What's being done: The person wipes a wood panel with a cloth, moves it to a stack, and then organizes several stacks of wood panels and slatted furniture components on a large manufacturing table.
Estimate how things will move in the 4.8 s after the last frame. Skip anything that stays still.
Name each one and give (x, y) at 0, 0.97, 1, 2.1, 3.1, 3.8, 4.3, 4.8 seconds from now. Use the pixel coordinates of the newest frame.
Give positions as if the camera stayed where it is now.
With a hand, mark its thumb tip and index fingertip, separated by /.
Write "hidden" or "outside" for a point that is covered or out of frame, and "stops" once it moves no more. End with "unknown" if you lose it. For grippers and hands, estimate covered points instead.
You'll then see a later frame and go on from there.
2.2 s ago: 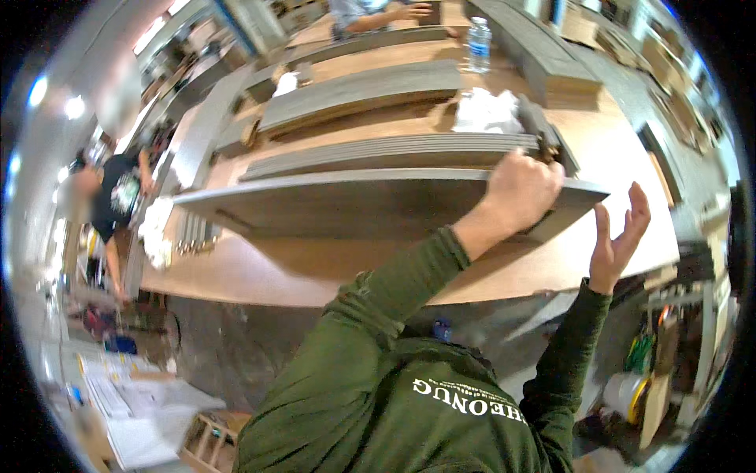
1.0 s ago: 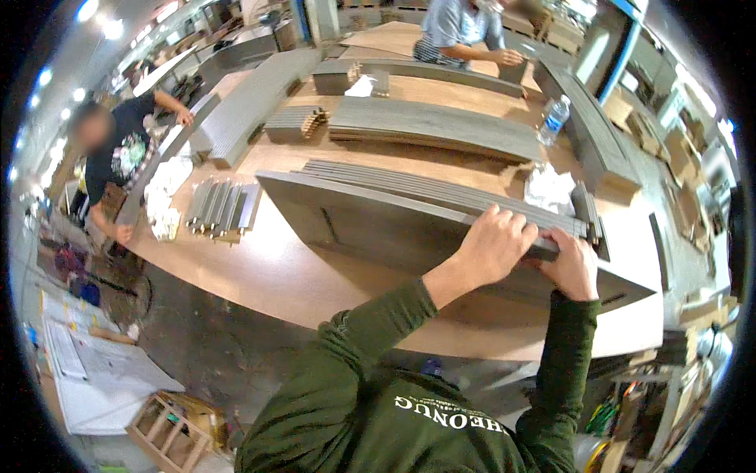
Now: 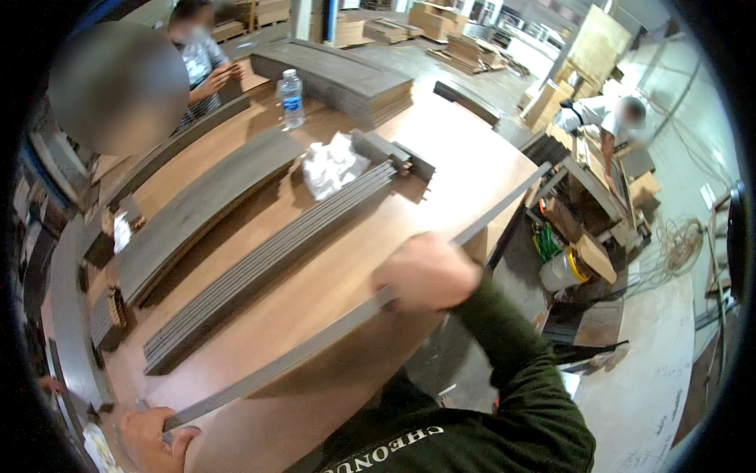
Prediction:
gray framed cabinet door panel: (372, 313) (438, 254) (435, 249) (297, 372) stops
white wiping cloth: (333, 166) (269, 135) (263, 130) outside (238, 449) (264, 448) (275, 450) outside
left hand: (199, 432)/(165, 416) (244, 118)/(243, 119) (232, 111)/(231, 113) outside (262, 444)/(238, 447) (268, 438)/(259, 442) (276, 439)/(267, 441) outside
right hand: (395, 294)/(385, 285) (332, 299)/(331, 291) (333, 291)/(331, 283) (296, 340)/(282, 313) (299, 338)/(287, 312) stops

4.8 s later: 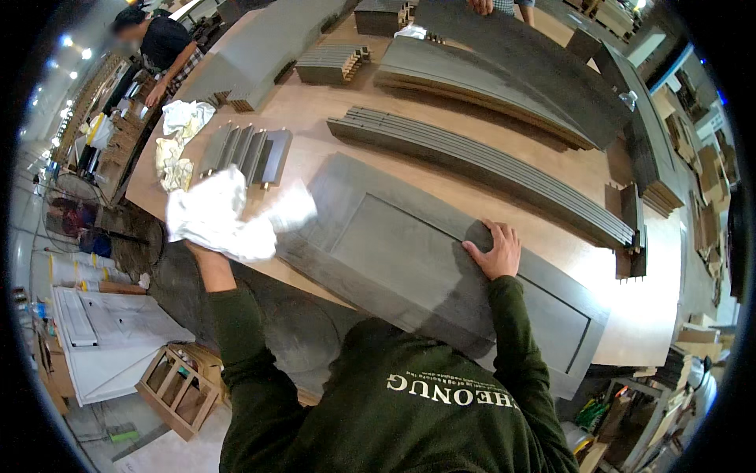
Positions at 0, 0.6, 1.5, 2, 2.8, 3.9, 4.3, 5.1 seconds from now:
gray framed cabinet door panel: (437, 263) (445, 274) (461, 282) (465, 279) (539, 269) (464, 214) (500, 225) (506, 296)
white wiping cloth: (230, 219) (354, 281) (340, 221) (500, 146) (543, 140) stops
left hand: (191, 210)/(192, 201) (355, 280)/(335, 249) (340, 238)/(342, 214) (494, 144)/(504, 121) (468, 176)/(437, 138) (538, 237)/(521, 193) (436, 180)/(421, 151) (403, 250)/(407, 225)
right hand: (465, 244)/(484, 222) (461, 244)/(481, 222) (512, 273)/(536, 252) (568, 341)/(590, 348) (603, 325)/(605, 331) (597, 276)/(635, 253) (615, 302)/(641, 296) (543, 377)/(554, 382)

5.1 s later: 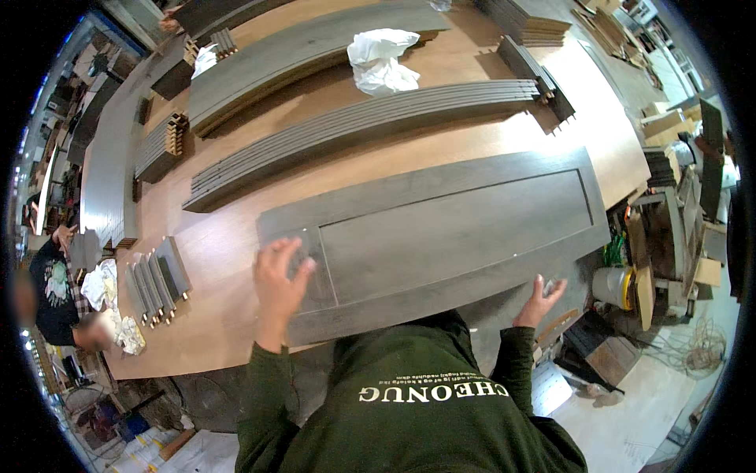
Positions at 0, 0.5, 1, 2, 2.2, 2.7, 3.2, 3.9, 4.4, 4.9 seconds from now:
gray framed cabinet door panel: (443, 236) (469, 222) (451, 228) (443, 237) stops
white wiping cloth: (383, 61) (392, 55) (289, 45) (321, 229) (321, 221) (327, 232) (264, 209) (307, 206) (307, 203) (308, 198)
left hand: (316, 265)/(304, 242) (384, 82)/(350, 76) (246, 102)/(239, 84) (321, 267)/(299, 236) (324, 263)/(301, 232) (327, 272)/(304, 244) (258, 234)/(236, 218) (301, 233)/(290, 215) (299, 236)/(287, 210) (306, 222)/(289, 202)
right hand: (540, 276)/(555, 271) (384, 211)/(402, 171) stops

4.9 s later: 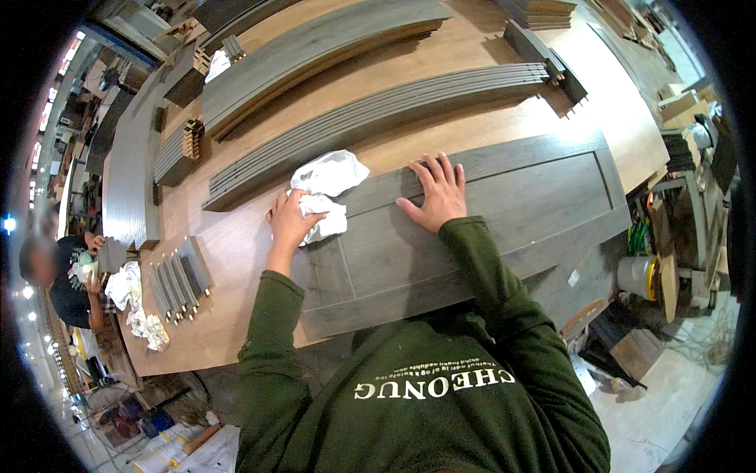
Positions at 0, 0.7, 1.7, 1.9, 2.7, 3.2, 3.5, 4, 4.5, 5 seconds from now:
gray framed cabinet door panel: (463, 227) (459, 228) (461, 229) (466, 234) (480, 213) (490, 216) (491, 223) (502, 217) (506, 215) (497, 219)
white wiping cloth: (325, 192) (320, 192) (360, 226) (349, 188) (533, 232) (470, 248) (472, 237) (485, 222) (481, 218) (484, 216)
left hand: (324, 216)/(308, 196) (320, 223)/(303, 193) (346, 251)/(338, 226) (328, 201)/(321, 186) (526, 252)/(533, 230) (460, 256)/(460, 246) (502, 259)/(501, 250) (527, 245)/(522, 236) (528, 238)/(523, 238) (541, 234)/(537, 227)
right hand: (405, 200)/(417, 163) (408, 199)/(419, 163) (409, 201)/(419, 164) (407, 200)/(421, 161) (540, 246)/(543, 248) (557, 247)/(553, 248) (564, 245)/(556, 248) (557, 248)/(549, 250) (554, 247)/(551, 247) (557, 244)/(553, 244)

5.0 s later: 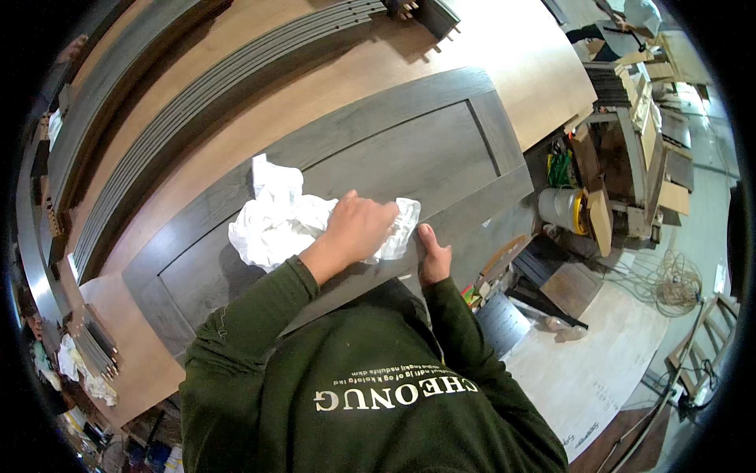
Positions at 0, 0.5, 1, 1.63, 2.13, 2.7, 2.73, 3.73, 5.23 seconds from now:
gray framed cabinet door panel: (337, 207) (347, 198) (345, 185) (344, 195) (347, 219) (412, 253) (415, 256) (552, 183) hidden
white wiping cloth: (301, 222) (227, 257) (259, 208) (203, 31) stops
left hand: (386, 227)/(379, 219) (281, 262)/(283, 239) (299, 255)/(307, 246) (306, 284)/(273, 247) (316, 322)/(288, 302) (240, 366)/(237, 358) (240, 366)/(238, 358) (568, 172)/(565, 165) (333, 289)/(326, 283)
right hand: (421, 227)/(420, 222) (420, 220)/(418, 214) (412, 218)/(406, 214) (413, 216)/(397, 218) (459, 236)/(447, 228) (491, 261)/(475, 251) (490, 264)/(475, 254) (539, 172)/(526, 165) (387, 37)/(387, 26)

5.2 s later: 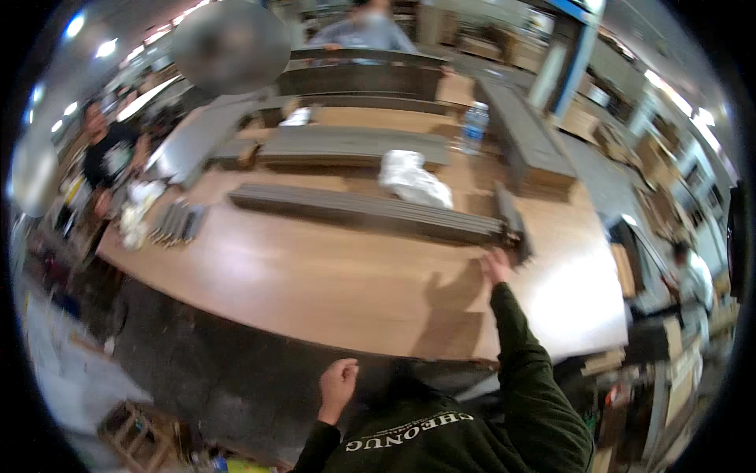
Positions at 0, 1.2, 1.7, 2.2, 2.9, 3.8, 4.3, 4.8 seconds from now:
fanned bunch of short gray doweled slats: (178, 222) (178, 222) (178, 222) (169, 233) (202, 240) (194, 235) (186, 231) (187, 231)
left hand: (354, 367)/(353, 362) (184, 318)/(186, 315) (145, 288)/(147, 286) (162, 241)/(157, 228) (178, 207)/(172, 195) (178, 223)/(173, 208) (176, 205)/(171, 189) (188, 194)/(177, 179)
right hand: (484, 254)/(489, 247) (271, 272)/(277, 260) (197, 246)/(211, 237) (205, 236)/(218, 236) (214, 256)/(231, 254) (210, 253)/(225, 249) (201, 250)/(218, 246) (203, 254)/(216, 247)

